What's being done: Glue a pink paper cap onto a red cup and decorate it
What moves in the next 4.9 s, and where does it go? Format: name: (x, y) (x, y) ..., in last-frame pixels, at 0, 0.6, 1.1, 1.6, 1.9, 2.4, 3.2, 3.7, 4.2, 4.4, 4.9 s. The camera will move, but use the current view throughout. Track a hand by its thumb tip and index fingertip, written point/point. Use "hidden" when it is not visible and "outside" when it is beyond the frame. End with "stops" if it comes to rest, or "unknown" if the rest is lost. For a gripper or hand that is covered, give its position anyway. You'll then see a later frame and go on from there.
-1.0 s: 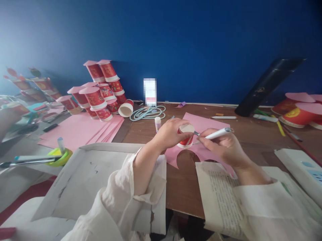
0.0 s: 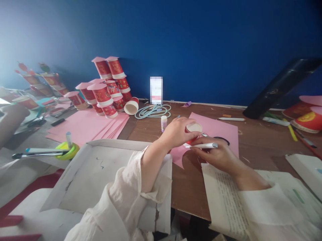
white marker pen: (202, 146) (206, 145) (207, 143) (209, 144) (210, 143) (212, 142) (217, 138) (218, 133) (216, 129) (213, 126) (207, 122)
right hand: (193, 148)/(190, 146) (195, 146)/(195, 149) (196, 145)/(198, 148) (197, 146)/(198, 148) (197, 146)/(198, 148) (198, 145)/(200, 148) (203, 142)/(206, 143) (205, 136)/(208, 142) (203, 132)/(208, 140) (202, 130)/(204, 136) (197, 129)/(203, 133)

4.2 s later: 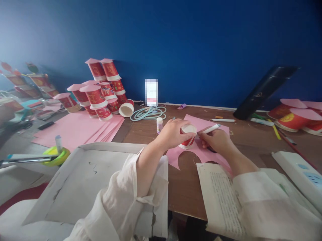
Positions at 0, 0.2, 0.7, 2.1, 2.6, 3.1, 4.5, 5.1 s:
white marker pen: (209, 130) (207, 127) (201, 123) (179, 117) (196, 118) (226, 119) (188, 148) (197, 151)
right hand: (198, 132)/(202, 141) (196, 130)/(198, 136) (192, 130)/(198, 133) (181, 131)/(183, 131) (173, 123)/(176, 122) (209, 119)/(209, 121) (183, 148)/(182, 150) (190, 151)/(188, 149)

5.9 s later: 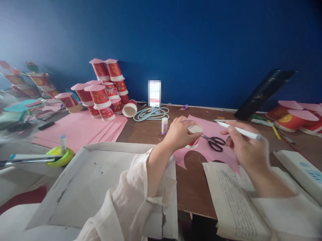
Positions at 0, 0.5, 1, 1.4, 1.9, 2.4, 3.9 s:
red paper cup: (194, 136) (203, 118) (215, 128) (243, 125) (251, 127) (254, 125) (254, 125)
white marker pen: (238, 131) (242, 136) (245, 134) (271, 135) (287, 132) (242, 134) (225, 133)
small gray pen cap: hidden hidden (184, 117) (184, 117) (184, 117) hidden (208, 134)
left hand: (202, 133)/(198, 124) (207, 123)/(193, 103) (219, 137)/(212, 119) (207, 135)/(207, 116) (182, 131)/(186, 130) (184, 124)/(183, 120) (201, 137)/(205, 137)
right hand: (230, 128)/(226, 123) (232, 129)/(233, 125) (232, 130)/(231, 125) (254, 128)/(262, 128) (270, 125)/(286, 119) (233, 130)/(230, 123) (219, 129)/(212, 132)

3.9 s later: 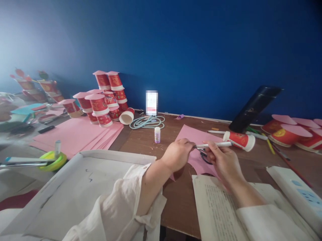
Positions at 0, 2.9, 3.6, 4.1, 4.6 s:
white marker pen: (214, 145) (174, 130) (174, 130) (174, 130) hidden
black-handled scissors: (204, 155) (225, 141) (234, 136) (241, 133) (224, 129)
pink paper sheet with round cutouts: (196, 149) (196, 146) (200, 143) (195, 140) (191, 134)
left hand: (191, 148)/(195, 148) (179, 148)/(177, 147) (181, 140)/(179, 139) (186, 133)/(187, 134) unknown
right hand: (206, 142)/(202, 143) (224, 144)/(223, 143) unknown

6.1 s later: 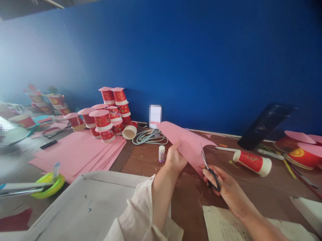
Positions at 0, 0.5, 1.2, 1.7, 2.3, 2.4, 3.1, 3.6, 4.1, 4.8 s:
black-handled scissors: (209, 171) (208, 170) (208, 171) (209, 170) (212, 169) (212, 169) (213, 170) (215, 171) stops
pink paper sheet with round cutouts: (189, 144) (189, 144) (189, 144) (188, 143) (192, 143) (192, 143) (194, 144) stops
right hand: (203, 169)/(200, 168) (202, 168)/(199, 166) (201, 170)/(199, 167) (202, 170)/(200, 168) (205, 169)/(204, 169) (205, 169)/(204, 169) (206, 170)/(204, 165) (208, 169)/(205, 165) (208, 169)/(206, 166) (210, 171)/(207, 166)

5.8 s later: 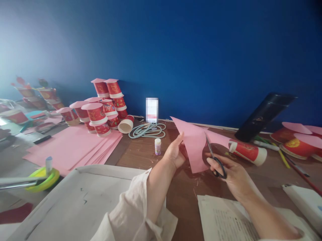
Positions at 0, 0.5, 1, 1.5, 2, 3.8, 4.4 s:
black-handled scissors: (214, 158) (208, 162) (209, 161) (209, 160) (209, 161) (212, 164) (215, 165)
pink paper sheet with round cutouts: (197, 139) (192, 137) (194, 139) (194, 139) (193, 139) (198, 143) (199, 147)
left hand: (184, 132)/(189, 135) (193, 139)/(191, 140) (195, 142)/(193, 142) (195, 141)/(194, 144) (196, 141)/(193, 143) (193, 142)/(192, 146) (197, 143)/(193, 148)
right hand: (207, 159)/(204, 155) (201, 163)/(199, 158) (203, 163)/(200, 156) (203, 163)/(200, 157) (204, 163)/(201, 158) (207, 165)/(211, 173) (212, 169)/(215, 178)

